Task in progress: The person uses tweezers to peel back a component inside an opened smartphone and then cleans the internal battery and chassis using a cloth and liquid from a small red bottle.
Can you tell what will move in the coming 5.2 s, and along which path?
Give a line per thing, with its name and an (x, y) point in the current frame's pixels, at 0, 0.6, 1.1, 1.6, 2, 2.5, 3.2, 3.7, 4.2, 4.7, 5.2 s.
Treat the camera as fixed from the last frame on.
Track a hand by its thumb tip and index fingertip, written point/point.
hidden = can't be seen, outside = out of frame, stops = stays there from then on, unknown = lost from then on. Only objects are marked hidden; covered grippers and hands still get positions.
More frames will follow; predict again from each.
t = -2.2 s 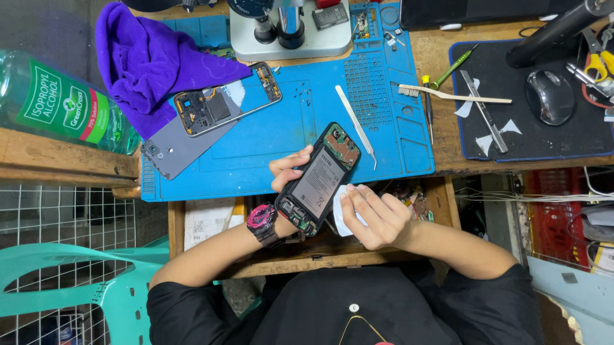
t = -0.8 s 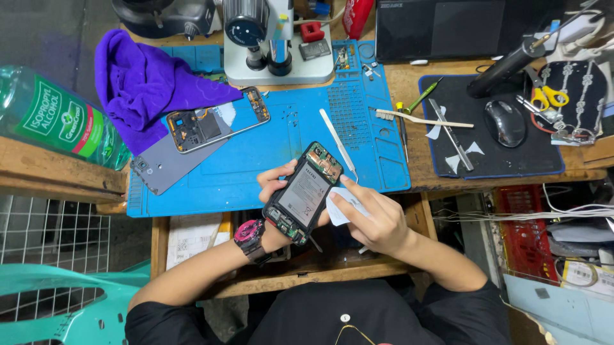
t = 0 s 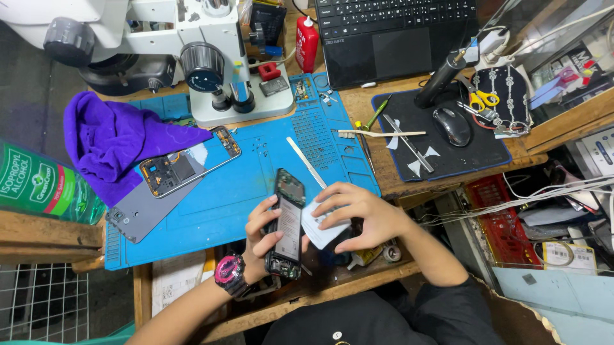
opened black smartphone with exposed battery: (287, 224) (279, 229) (278, 233) (275, 236) (275, 237) (272, 225) (280, 210) (286, 208) stops
white plastic pry card with lettering: (323, 223) (288, 189) stops
small red bottle with white nozzle: (307, 45) (307, 45) (300, 44) (293, 47) (323, 104) (340, 209) (337, 243) (339, 252) (351, 242) (359, 203) (322, 186)
left hand: (307, 236)/(277, 234) (297, 246)/(274, 245) (279, 245)/(274, 254) (280, 245)/(269, 258) (281, 246)/(275, 260) (276, 247)/(276, 243) (273, 235)/(279, 203) (284, 225)/(256, 189) (289, 224)/(261, 168) (298, 224)/(260, 168) (304, 230)/(263, 170)
right hand: (338, 251)/(325, 228) (322, 60)/(347, 15) (294, 46)/(315, 22) (302, 42)/(313, 31) (358, 85)/(350, 76) (352, 216)/(342, 187) (337, 254)/(328, 207) (336, 266)/(332, 218) (348, 251)/(342, 208) (361, 208)/(363, 176) (328, 201)/(316, 172)

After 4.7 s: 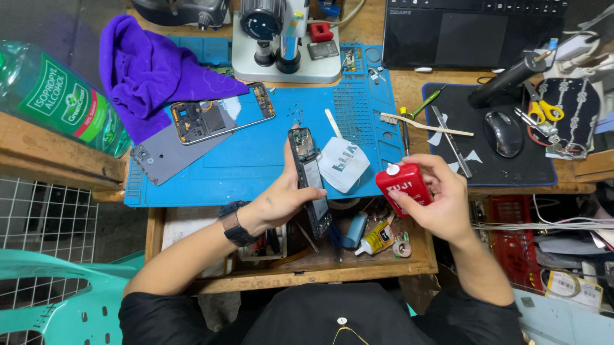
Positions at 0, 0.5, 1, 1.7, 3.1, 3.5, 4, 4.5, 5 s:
small red bottle with white nozzle: (404, 189) (368, 164) (351, 158) (346, 157) (346, 163) (378, 132) (369, 10) (364, 10) (367, 17)
left hand: (321, 195)/(292, 129) (324, 204)/(294, 133) (328, 202)/(297, 135) (321, 198)/(299, 134) (318, 196)/(300, 135) (316, 196)/(301, 134) (315, 195)/(302, 135) (313, 191)/(312, 137) (307, 152)/(318, 139)
right hand: (392, 194)/(403, 160) (359, 179)/(352, 146) (351, 176)/(335, 142) (350, 171)/(333, 140) (353, 175)/(331, 148) (362, 148)/(351, 114) outside outside (363, 162)/(362, 129)

